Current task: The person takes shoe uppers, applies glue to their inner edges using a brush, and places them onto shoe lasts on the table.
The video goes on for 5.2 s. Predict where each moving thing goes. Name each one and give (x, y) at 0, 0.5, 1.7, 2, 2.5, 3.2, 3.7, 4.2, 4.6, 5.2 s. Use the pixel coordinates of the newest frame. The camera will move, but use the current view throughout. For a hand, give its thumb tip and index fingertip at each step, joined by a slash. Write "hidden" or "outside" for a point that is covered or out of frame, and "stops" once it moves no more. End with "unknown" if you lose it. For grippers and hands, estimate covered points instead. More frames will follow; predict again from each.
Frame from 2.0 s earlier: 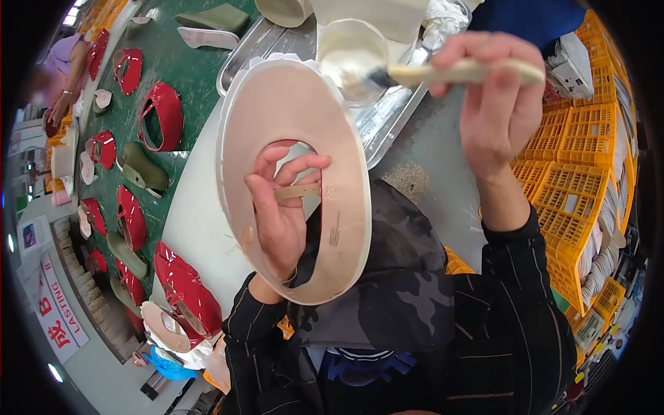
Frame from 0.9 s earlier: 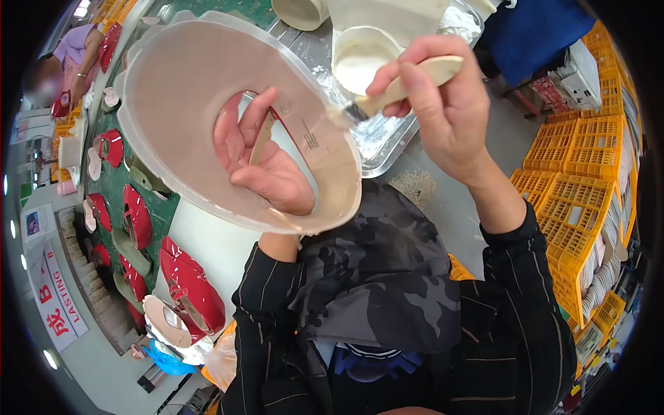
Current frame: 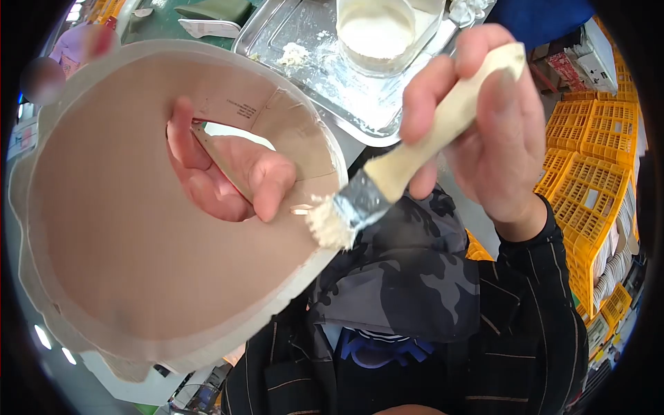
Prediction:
wooden-handled glue brush: (415, 154) (348, 36) outside outside outside (382, 50) (391, 54) stops
red patent shoe upper with beige lining: (182, 197) (201, 127) (210, 12) stops
left hand: (257, 218)/(167, 197) (144, 195)/(141, 123) (168, 90)/(166, 86) (200, 146)/(184, 142) (198, 166)/(183, 163) (202, 159)/(186, 152) (201, 155)/(187, 154) (208, 159)/(195, 147) stops
right hand: (521, 75)/(459, 55) (372, 12)/outside unknown

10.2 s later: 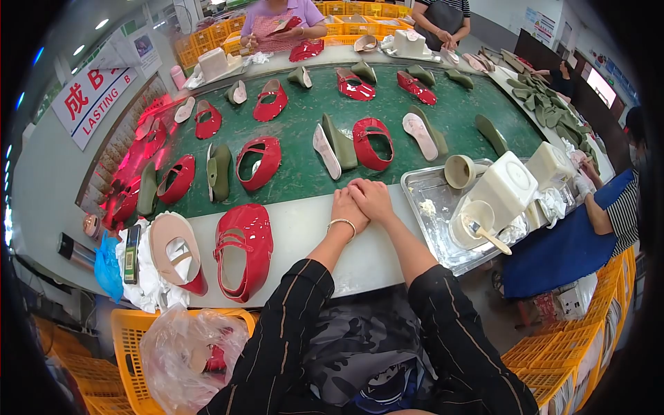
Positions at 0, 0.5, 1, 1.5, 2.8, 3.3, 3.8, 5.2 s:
left hand: (367, 209)/(363, 194) (367, 209)/(364, 194) (373, 205)/(362, 193) (375, 206)/(363, 192) (362, 213)/(364, 199) (372, 209)/(368, 193) (371, 209)/(368, 195) (296, 164)/(292, 154)

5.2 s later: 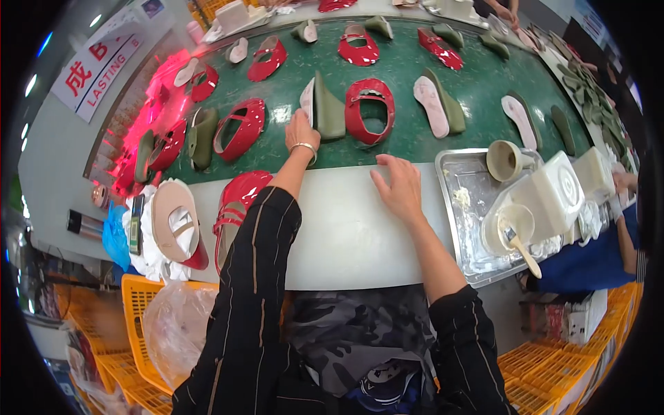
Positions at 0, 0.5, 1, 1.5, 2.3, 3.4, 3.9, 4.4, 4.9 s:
red patent shoe upper with beige lining: (177, 222) (177, 222) (177, 222) (178, 226) (305, 83) (457, 113) (451, 114) (447, 85) (424, 105)
left hand: (310, 129)/(306, 118) (370, 163)/(370, 157) (357, 260)/(354, 237) (166, 255)/(168, 251) (277, 101)/(282, 99) (444, 127)/(438, 125) (463, 130)/(460, 129) (469, 117)/(467, 111) (479, 120)/(476, 120)
right hand: (376, 175)/(381, 159) (376, 177)/(378, 163) (369, 186)/(373, 171) (369, 186)/(372, 172) (376, 187)/(381, 174) (377, 184)/(384, 163) (376, 193)/(388, 164) (382, 190)/(394, 165) (381, 185)/(391, 162)

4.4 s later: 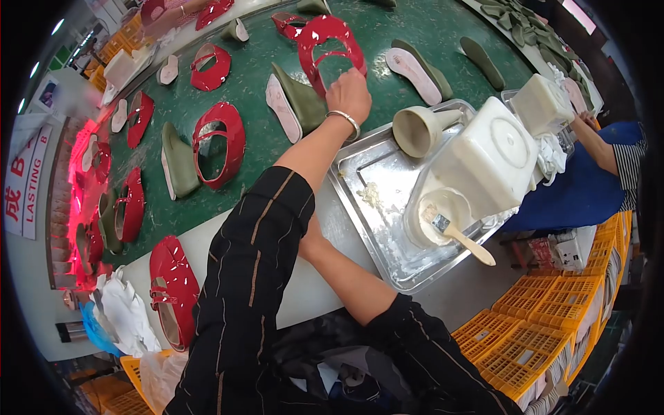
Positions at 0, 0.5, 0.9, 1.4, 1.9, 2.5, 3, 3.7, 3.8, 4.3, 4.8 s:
red patent shoe upper with beige lining: (331, 54) (313, 97) stops
left hand: (359, 88)/(354, 81) (366, 91)/(362, 92) (262, 189)/(257, 192) (268, 202)/(263, 189) (268, 204)/(265, 191) (269, 210)/(266, 195) (272, 201)/(269, 186) (272, 198)/(269, 182) (274, 203)/(272, 187) (230, 336)/(229, 328) (160, 304)/(158, 294)
right hand: (265, 226)/(272, 189) (264, 219)/(264, 190) (277, 201)/(280, 185) (272, 207)/(276, 199) (274, 206)/(276, 196) (254, 245)/(253, 267) unknown

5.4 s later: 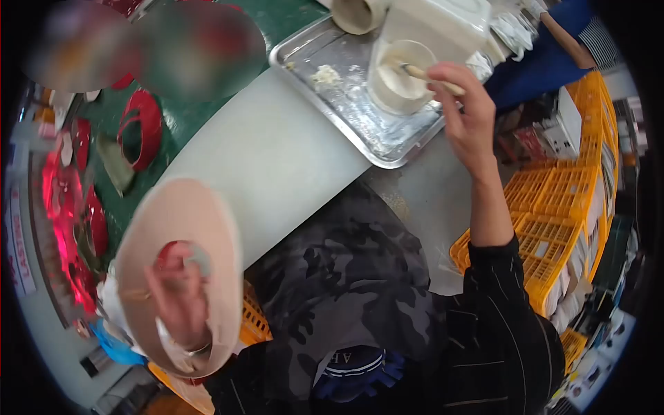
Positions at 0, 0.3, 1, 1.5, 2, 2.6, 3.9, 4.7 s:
wooden-handled glue brush: (427, 77) (438, 79) (459, 43) (458, 57) (466, 63) (486, 65) (452, 76) (473, 124)
red patent shoe upper with beige lining: (178, 275) (285, 190) (334, 151) (315, 148) (312, 142) (344, 121) (328, 55) (358, 86)
left hand: (146, 267)/(170, 246) (280, 138)/(313, 138) (384, 108)/(390, 122) (359, 94)/(366, 109) (334, 80)/(348, 83) (336, 81)/(371, 80) (373, 51)/(340, 16) (429, 106)/(424, 59)
right hand: (440, 85)/(435, 71) (456, 76)/(443, 69) (471, 36)/(464, 20) (484, 43)/(468, 35) (496, 60)/(480, 48) (519, 65)/(504, 51) (466, 58)/(462, 51) (512, 87)/(498, 85)

